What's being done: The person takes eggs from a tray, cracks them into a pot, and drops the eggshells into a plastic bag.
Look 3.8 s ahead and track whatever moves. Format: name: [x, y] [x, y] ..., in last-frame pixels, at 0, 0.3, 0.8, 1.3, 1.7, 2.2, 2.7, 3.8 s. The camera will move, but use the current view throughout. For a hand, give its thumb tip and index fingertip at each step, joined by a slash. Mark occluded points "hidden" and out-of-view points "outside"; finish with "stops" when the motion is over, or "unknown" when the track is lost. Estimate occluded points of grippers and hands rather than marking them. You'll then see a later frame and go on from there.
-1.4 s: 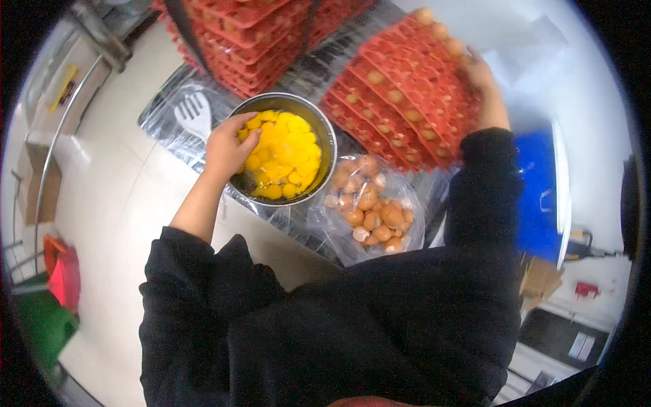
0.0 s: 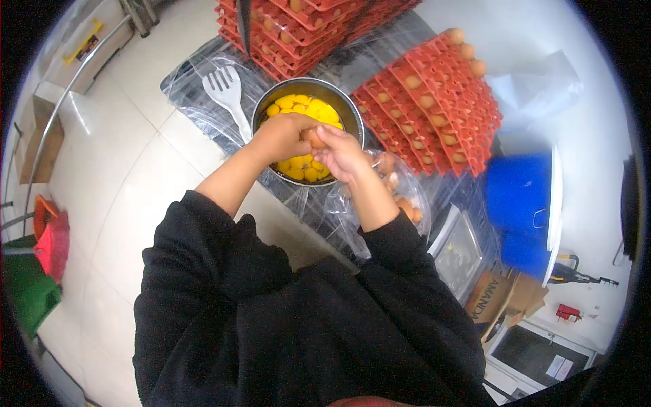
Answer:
brown egg: [314, 137] [301, 133] [307, 130] [406, 203] hidden hidden hidden hidden
brown egg: [478, 68] [478, 68] [478, 68] [478, 68] [478, 68] [485, 69] [352, 168] [312, 127]
left hand: [305, 144]/[318, 124] [294, 139]/[308, 120] [301, 137]/[320, 120] [291, 98]/[288, 78] [298, 104]/[297, 86] [288, 107]/[287, 87] [296, 106]/[295, 87] [290, 135]/[308, 117]
right hand: [320, 126]/[309, 125] [307, 125]/[298, 123] [306, 129]/[307, 118] [400, 212]/[398, 192] [479, 132]/[484, 124] [484, 64]/[491, 59] [350, 175]/[356, 153] [303, 130]/[301, 122]

